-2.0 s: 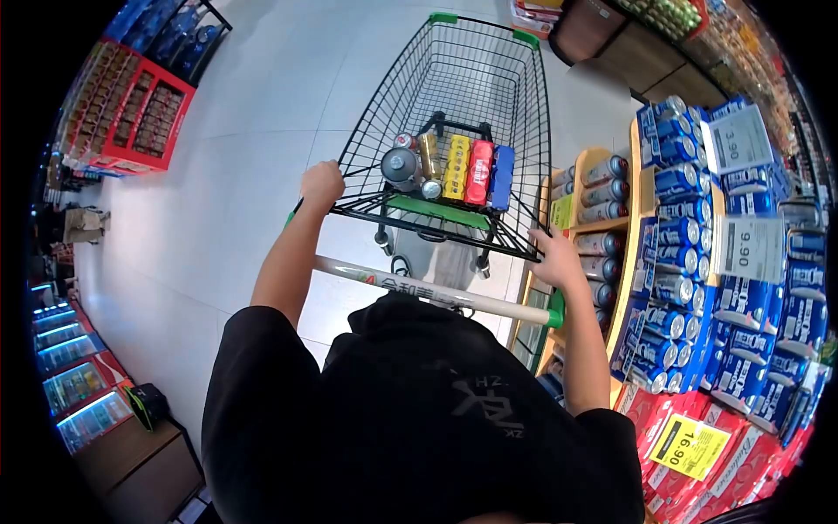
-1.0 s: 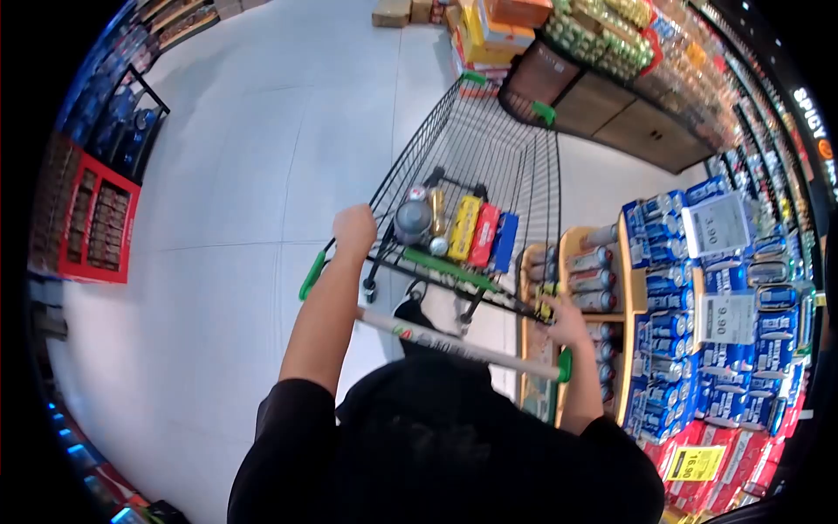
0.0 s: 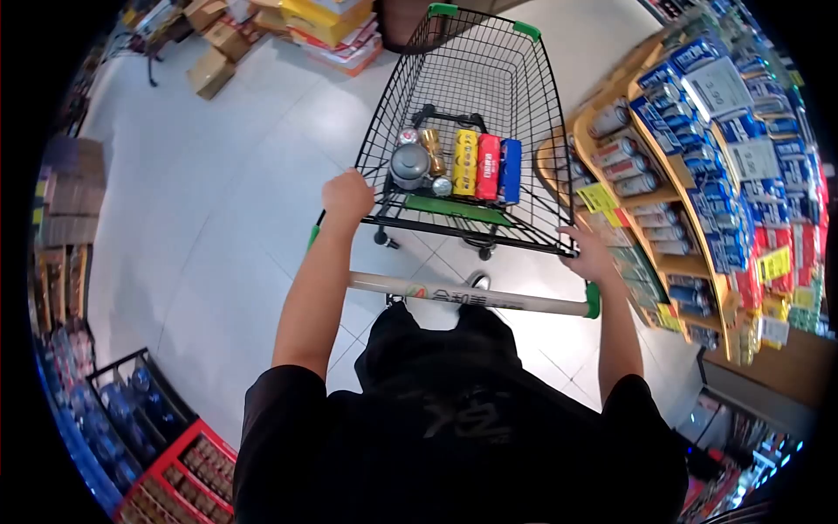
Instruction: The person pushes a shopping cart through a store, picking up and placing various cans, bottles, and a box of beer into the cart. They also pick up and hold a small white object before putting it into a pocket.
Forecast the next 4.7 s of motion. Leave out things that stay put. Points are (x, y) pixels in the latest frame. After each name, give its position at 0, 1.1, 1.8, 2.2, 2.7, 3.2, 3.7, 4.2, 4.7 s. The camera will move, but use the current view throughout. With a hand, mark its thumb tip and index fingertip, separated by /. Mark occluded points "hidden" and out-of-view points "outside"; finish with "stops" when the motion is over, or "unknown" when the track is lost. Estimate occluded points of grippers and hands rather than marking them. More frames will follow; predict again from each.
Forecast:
black wire shopping cart with green trim: (465, 157) (468, 251) (516, 301) (528, 324) (555, 324) (589, 329) (615, 334) (629, 340) (646, 350)
left hand: (372, 189)/(353, 185) (346, 241)/(344, 235) (454, 257)/(454, 248) (504, 272)/(504, 268) (567, 270)/(566, 267) (630, 282)/(629, 279) (679, 290)/(674, 289) (696, 304)/(693, 301) (703, 338)/(706, 342)
right hand: (563, 260)/(559, 231) (429, 410)/(445, 397) (409, 421)/(429, 419) (421, 431)/(437, 426) (466, 423)/(482, 417) (532, 419)/(545, 416) (587, 400)/(596, 402) (619, 403)/(626, 405) (637, 414)/(639, 416)

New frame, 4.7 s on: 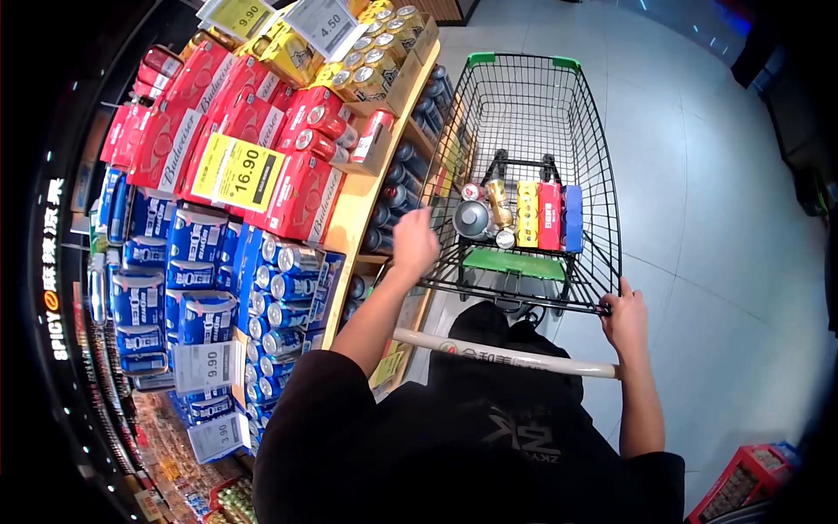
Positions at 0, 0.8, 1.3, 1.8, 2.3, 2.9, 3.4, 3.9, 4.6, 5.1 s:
black wire shopping cart with green trim: (521, 196) (544, 178) (546, 175) (541, 156) (572, 112) (572, 112) (572, 112) (539, 79) (546, 72) (522, 54)
gold beer can: (499, 204) (497, 203) (500, 184) (510, 95) (516, 85) (484, 44) outside outside hidden hidden
red Budweiser can: (471, 194) (471, 194) (471, 194) (471, 194) (471, 194) (471, 194) (471, 194) (471, 194) (471, 194) (516, 145)
left hand: (429, 231)/(430, 210) (509, 169)/(505, 153) (516, 166)/(508, 142) (494, 73)/(486, 66) (458, 76)/(494, 82) (400, 41)/(443, 41) (452, 40)/(453, 42) (432, 104)/(436, 88) (436, 99)/(439, 84) (427, 111)/(439, 96)
right hand: (604, 314)/(607, 305) (606, 265)/(613, 263) (606, 269)/(612, 268) (622, 230)/(629, 218) (526, 105)/(544, 60) outside outside outside (519, 25)/(530, 26) (511, 90)/(519, 86)

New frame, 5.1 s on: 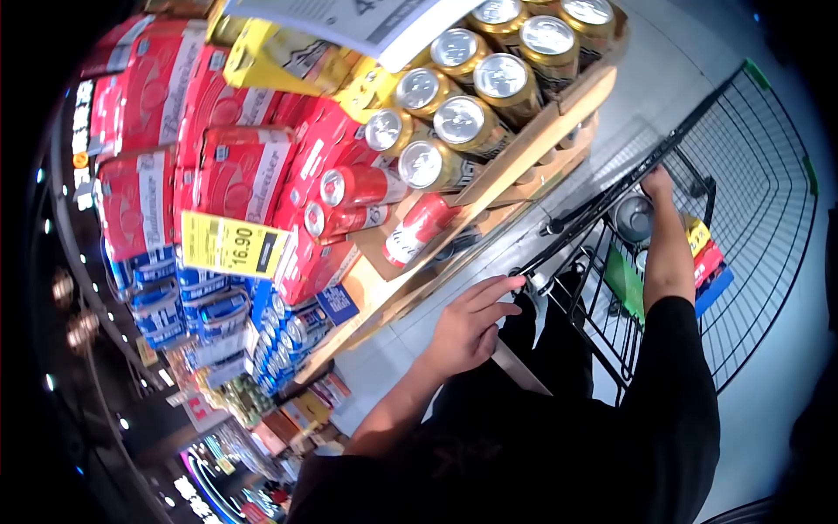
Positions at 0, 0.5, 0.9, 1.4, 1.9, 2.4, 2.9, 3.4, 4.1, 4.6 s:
black wire shopping cart with green trim: (687, 236) (659, 295) (612, 388) (612, 388) (612, 388) (612, 388) (612, 388) (612, 388) (667, 353) (780, 316)
red Budweiser can: (676, 275) (692, 305) (416, 440) (358, 389) (378, 364) (419, 372) (325, 242) (345, 224) stops
left hand: (484, 325)/(516, 309) (481, 332)/(504, 320) (380, 344)/(443, 386) (344, 361)/(371, 342) (343, 217)/(304, 180) (364, 188)/(362, 145) (281, 254)/(286, 233) (350, 248)/(331, 228) (538, 326)/(544, 299) (605, 297)/(648, 269)
right hand: (638, 170)/(650, 165) (734, 300)/(734, 275) (505, 444)/(528, 369) (365, 396)/(388, 328) (372, 354)/(383, 305) (413, 362)/(429, 312) (323, 281)/(312, 224) (361, 261)/(359, 222) (632, 462)/(622, 469) (724, 450)/(715, 459)

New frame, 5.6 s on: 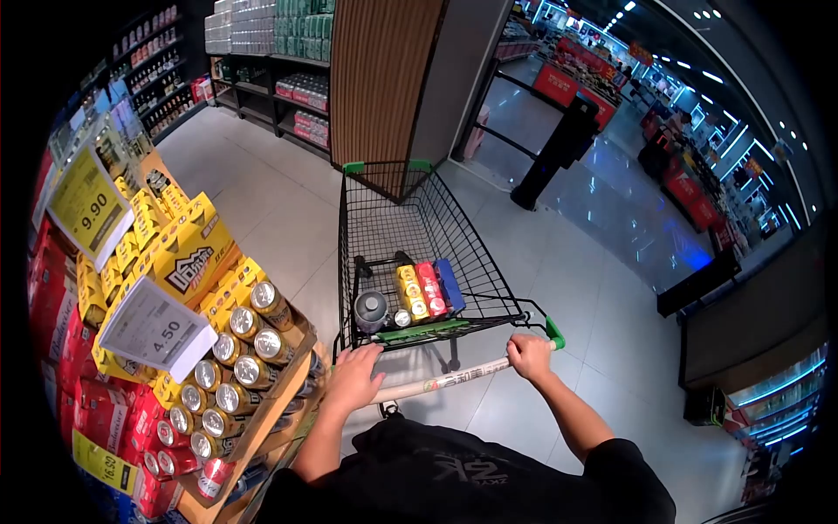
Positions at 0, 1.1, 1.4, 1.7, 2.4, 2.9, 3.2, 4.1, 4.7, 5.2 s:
black wire shopping cart with green trim: (419, 275) (362, 176) (333, 167) (308, 161) (256, 142) (251, 132) (251, 131) (247, 108) stops
green and cream beer can: (402, 317) (402, 317) (402, 317) (402, 317) (301, 207) (276, 175) (262, 140) (215, 96) (220, 93) (210, 107)
left hand: (383, 375)/(379, 349) (370, 232)/(359, 224) (343, 206)/(333, 201) (316, 184)/(306, 181) (258, 188)/(248, 189) (236, 173)/(233, 176) (226, 173)/(227, 176) (211, 102)/(227, 86) (236, 94)/(217, 101) (224, 115)/(202, 122)
right hand: (511, 343)/(515, 349) (452, 178)/(454, 181) (418, 159)/(421, 160) (372, 128)/(375, 130) (298, 197)/(281, 197) (284, 179)/(271, 180) (270, 145)/(261, 145) (212, 67)/(202, 81) (214, 70)/(206, 80) (208, 100)/(205, 111)

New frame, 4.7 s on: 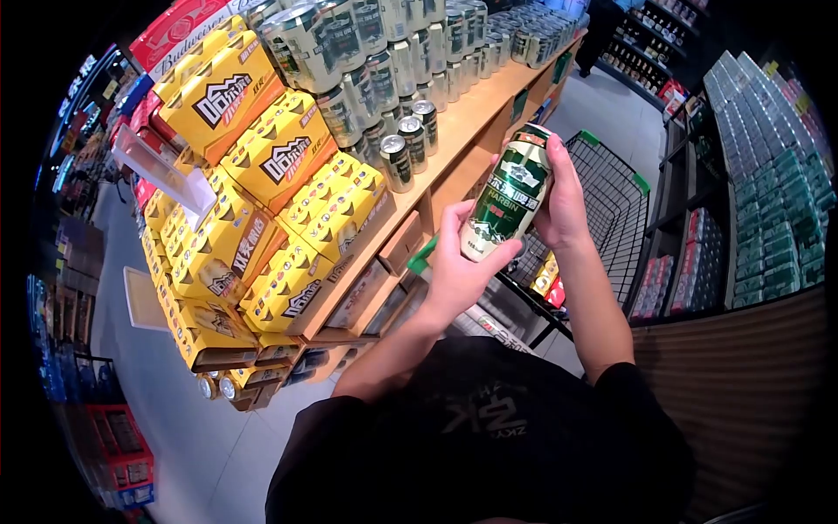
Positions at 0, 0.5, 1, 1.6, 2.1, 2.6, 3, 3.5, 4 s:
black wire shopping cart with green trim: (583, 242) (583, 242) (527, 235) (521, 208) (551, 188) (585, 190) (605, 175) (615, 139) (618, 116)
green and cream beer can: (509, 194) (482, 189) (458, 113) (441, 104) stops
left hand: (512, 245)/(482, 203) (477, 230)/(446, 187) (459, 255)/(449, 235) (453, 234)/(448, 224) (472, 216)/(463, 203) (509, 197)/(500, 184) (533, 159)/(525, 154) (553, 120)/(546, 116) (565, 93)/(558, 90)
right hand: (547, 137)/(525, 132) (505, 166)/(497, 167) (449, 121)/(463, 97) (440, 118)/(435, 98) (487, 132)/(493, 105) (644, 308)/(635, 314) (655, 270)/(654, 271) (662, 231)/(669, 239) (668, 193)/(666, 198)

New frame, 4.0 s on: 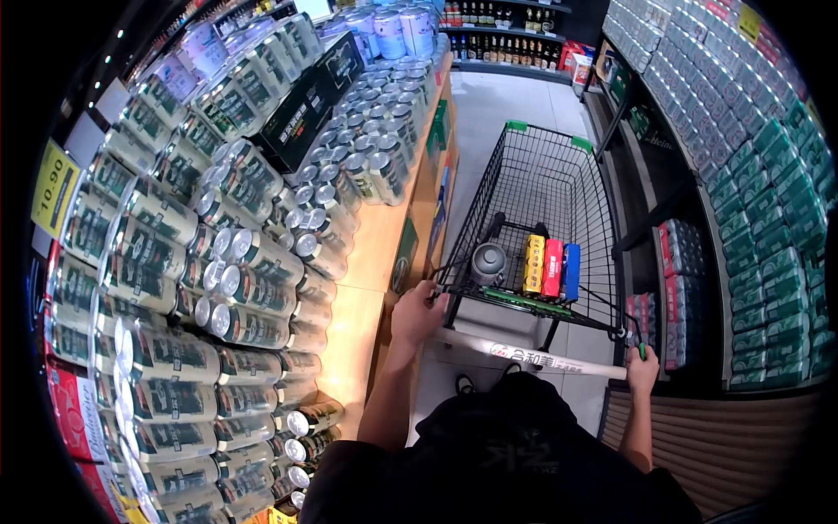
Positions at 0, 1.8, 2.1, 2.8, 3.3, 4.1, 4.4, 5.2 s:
black wire shopping cart with green trim: (540, 242) (520, 92) (515, 86) (509, 80) (510, 74) (505, 70) (506, 78) (506, 78)
small white object: hidden hidden hidden hidden hidden (568, 113) (506, 72) (490, 92)
left hand: (446, 296)/(434, 288) (463, 88)/(465, 88) (460, 79)/(462, 79) (456, 70)/(458, 70) (458, 66)/(460, 66) (457, 55)/(458, 53) (500, 71)/(497, 66) (486, 89)/(487, 91)
right hand: (636, 349)/(633, 355) (591, 198)/(594, 206) (568, 168)/(567, 176) (549, 144)/(552, 148) (557, 144)/(559, 148) (564, 112)/(563, 115) (508, 76)/(504, 79) (495, 90)/(496, 92)

